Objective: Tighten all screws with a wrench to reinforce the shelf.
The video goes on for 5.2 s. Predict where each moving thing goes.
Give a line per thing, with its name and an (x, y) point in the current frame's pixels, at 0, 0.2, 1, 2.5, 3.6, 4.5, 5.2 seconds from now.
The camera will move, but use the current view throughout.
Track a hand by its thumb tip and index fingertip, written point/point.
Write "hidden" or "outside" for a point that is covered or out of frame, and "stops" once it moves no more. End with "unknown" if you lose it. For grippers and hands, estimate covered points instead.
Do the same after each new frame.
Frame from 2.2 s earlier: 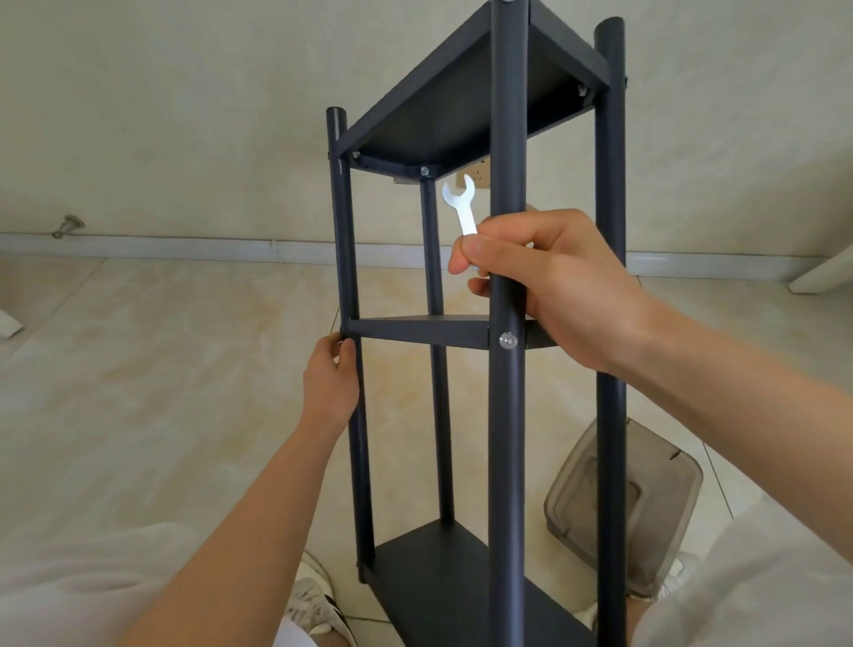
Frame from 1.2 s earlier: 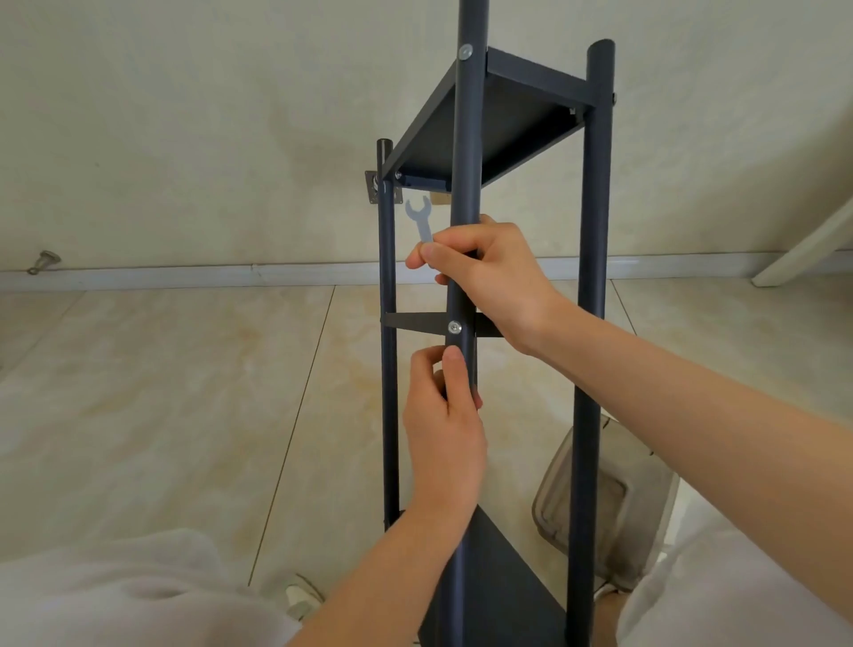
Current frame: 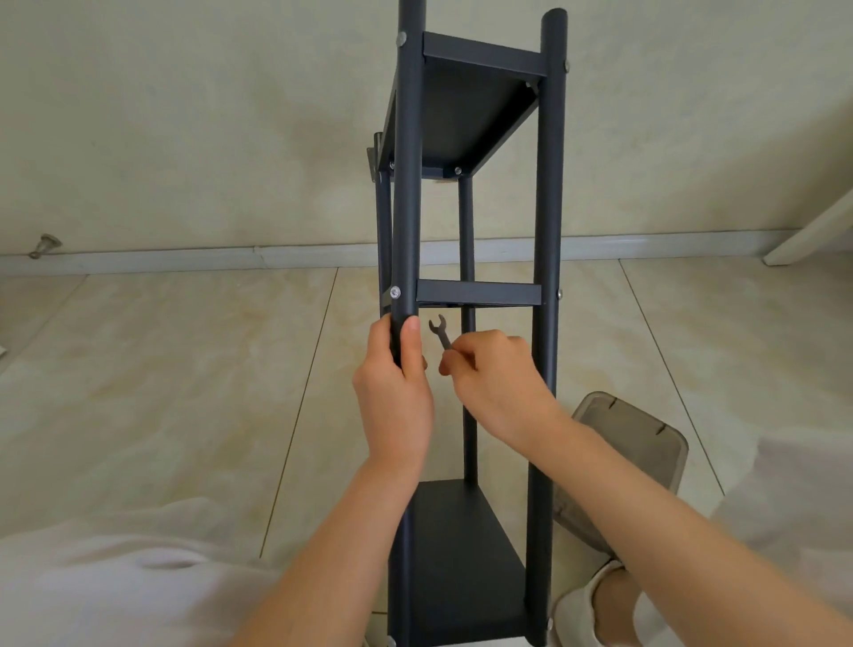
black three-tier metal shelf: (460, 293) (460, 296) (444, 299) (436, 297) (437, 300) (449, 302) (447, 301)
small silver wrench: (445, 341) (447, 332) (419, 325) (415, 333) (406, 324) (418, 337) (419, 321)
left hand: (407, 320)/(415, 324) (408, 324)/(415, 327) (383, 329)/(392, 329) (387, 323)/(400, 337) (385, 328)/(396, 334) (393, 328)/(403, 343) (393, 329)/(404, 343)
right hand: (452, 349)/(444, 372) (456, 340)/(440, 361) (420, 328)/(418, 353) (416, 345)/(404, 358) (406, 324)/(405, 351) (421, 345)/(423, 379) (419, 326)/(425, 361)

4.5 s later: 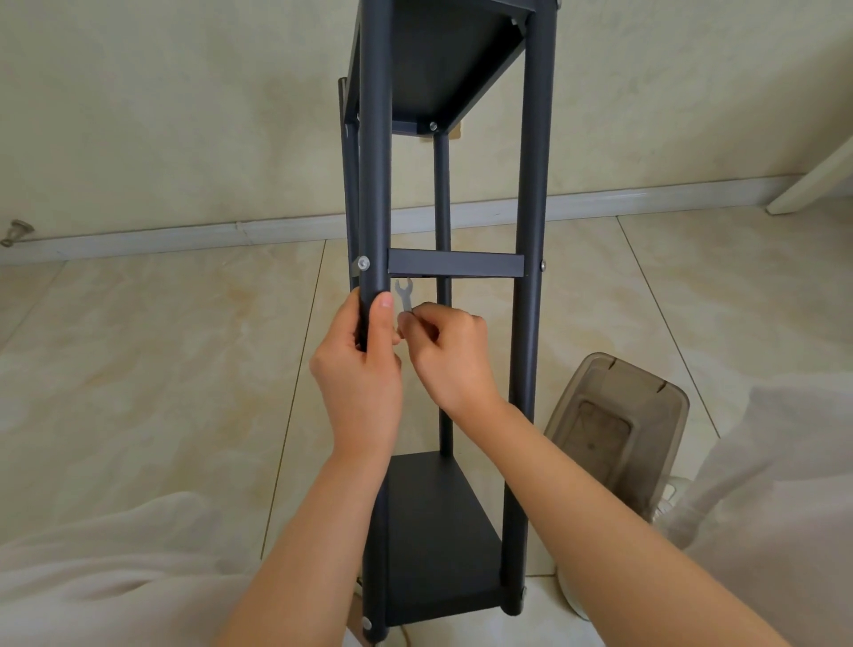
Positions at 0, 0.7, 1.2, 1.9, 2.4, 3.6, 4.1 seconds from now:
small silver wrench: (407, 304) (406, 287) (393, 285) (406, 304) (485, 270) (487, 136) (458, 152)
left hand: (377, 295)/(390, 312) (377, 297)/(391, 311) (368, 296)/(383, 310) (371, 292)/(390, 316) (367, 295)/(387, 312) (357, 311)/(361, 325) (347, 314)/(350, 324)
right hand: (411, 313)/(414, 348) (406, 293)/(414, 329) (391, 289)/(392, 325) (405, 316)/(409, 347) (486, 293)/(497, 307) (475, 167)/(461, 176) (451, 181)/(434, 180)

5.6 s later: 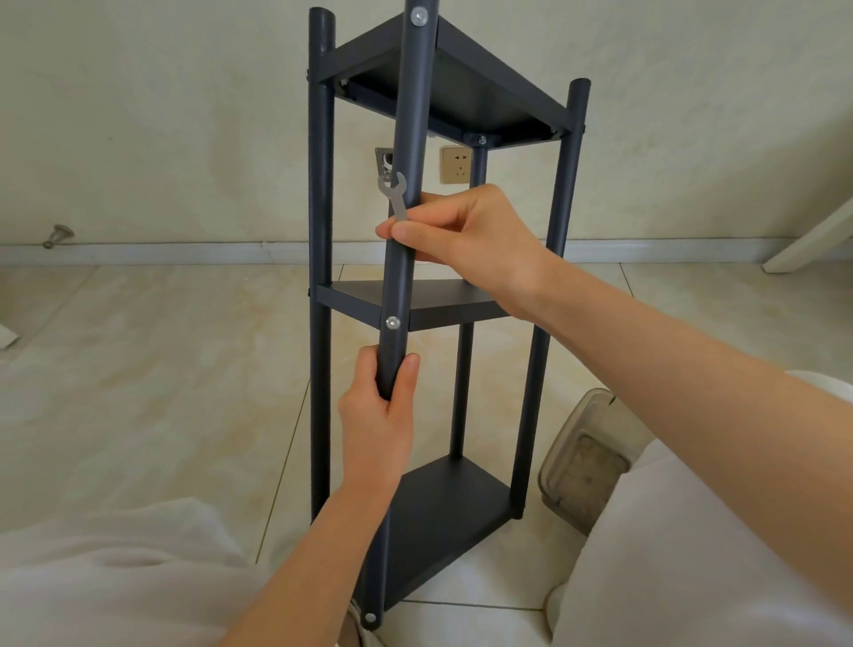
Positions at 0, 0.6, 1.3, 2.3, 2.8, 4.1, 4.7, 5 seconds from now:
black three-tier metal shelf: (429, 302) (411, 296) (424, 324) (432, 336) (434, 336) (443, 337) stops
small silver wrench: (399, 205) (415, 301) (387, 358) (392, 354) (385, 353) (398, 355) stops
left hand: (412, 355)/(403, 359) (375, 334)/(380, 344) (358, 346)/(370, 379) (367, 355)/(385, 384) (365, 355)/(383, 385) (374, 357)/(390, 387) stops
right hand: (402, 231)/(385, 226) (422, 311)/(408, 328) (391, 371)/(375, 383) (390, 359)/(383, 381) (386, 355)/(385, 376) (400, 358)/(395, 380) (395, 352)/(394, 370) (398, 351)/(398, 374)

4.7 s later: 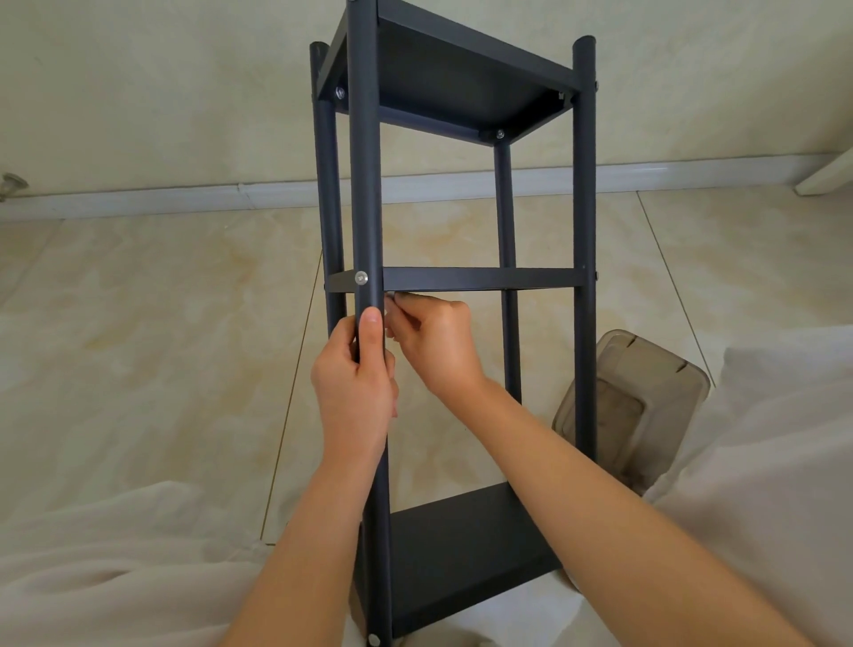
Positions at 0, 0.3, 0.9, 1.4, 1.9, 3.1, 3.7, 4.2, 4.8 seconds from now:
black three-tier metal shelf: (453, 279) (457, 278) (451, 281) (452, 281) (457, 280) (450, 281) (463, 282) (444, 258) (431, 252)
small silver wrench: (391, 300) (392, 300) (400, 314) (400, 302) (398, 303) (490, 270) (571, 232) (561, 175) (558, 73)
left hand: (366, 305)/(389, 339) (366, 306)/(390, 342) (369, 307)/(391, 344) (369, 306)/(393, 343) (372, 305)/(395, 342) (384, 311)/(385, 349) (391, 320)/(379, 348) (320, 301)/(321, 332) (291, 304)/(301, 320)
right hand: (393, 299)/(394, 320) (397, 298)/(398, 324) (407, 321)/(409, 349) (402, 307)/(403, 334) (398, 306)/(398, 331) (488, 284)/(484, 303) (559, 254)/(566, 257) (551, 202)/(552, 207) (537, 114)/(519, 130)

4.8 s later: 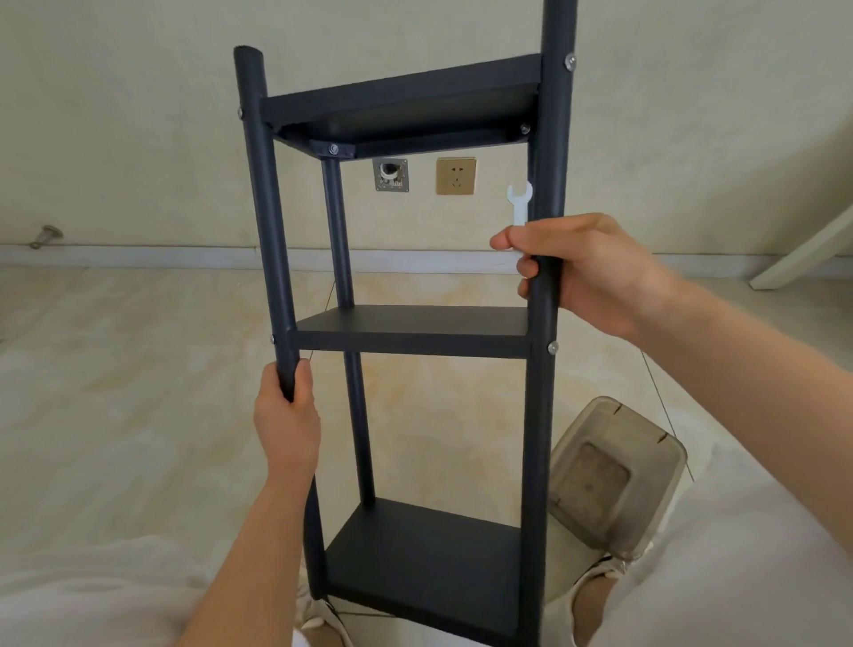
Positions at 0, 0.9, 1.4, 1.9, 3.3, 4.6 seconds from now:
black three-tier metal shelf: (424, 328) (445, 328) (458, 330) (458, 320) (453, 326) (438, 323)
small silver wrench: (520, 213) (443, 212) (416, 226) (486, 315) (424, 345) (420, 353)
left hand: (300, 362)/(307, 377) (458, 383)/(467, 376) (473, 380)/(465, 397) (442, 364)/(442, 376) (400, 357)/(415, 377) (385, 354)/(402, 381)
right hand: (505, 238)/(493, 247) (424, 234)/(437, 262) (411, 244)/(397, 256) (482, 329)/(482, 341) (425, 349)/(415, 371) (427, 357)/(427, 386)

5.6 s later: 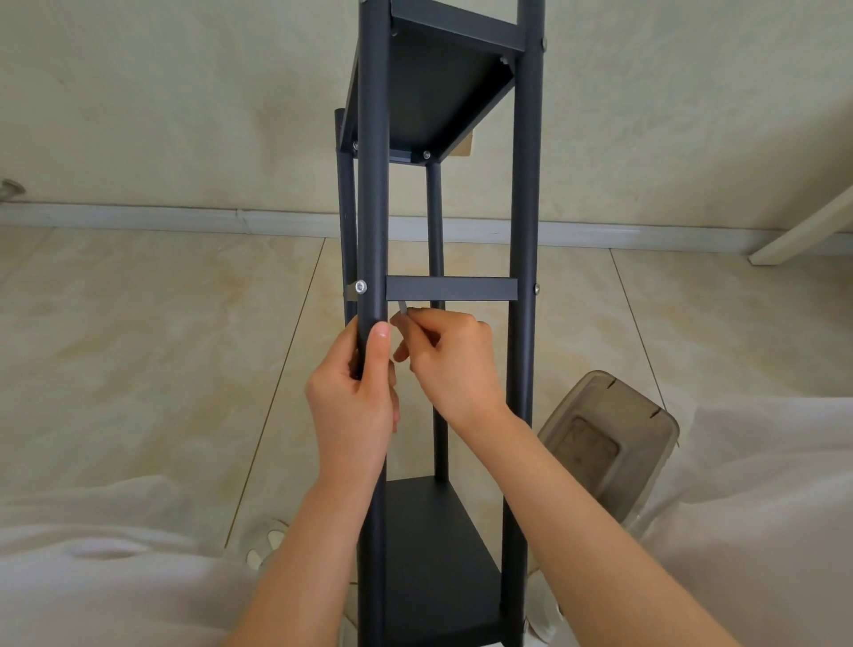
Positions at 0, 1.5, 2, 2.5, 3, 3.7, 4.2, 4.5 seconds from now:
black three-tier metal shelf: (435, 288) (441, 289) (435, 287) (432, 289) (440, 293) (444, 293) (461, 299) (453, 284)
small silver wrench: (404, 311) (411, 312) (405, 308) (393, 309) (398, 316) (504, 293) (548, 171) (539, 154)
left hand: (380, 324)/(395, 347) (388, 323)/(403, 336) (377, 322)/(397, 336) (372, 325)/(394, 347) (378, 325)/(399, 353) (406, 334)/(405, 328) (412, 345)/(406, 328) (391, 329)/(390, 347)
right hand: (404, 316)/(398, 343) (410, 316)/(407, 354) (404, 313)/(404, 348) (396, 311)/(393, 334) (395, 324)/(401, 357) (500, 305)/(506, 334) (537, 192)/(528, 209) (521, 175)/(506, 187)

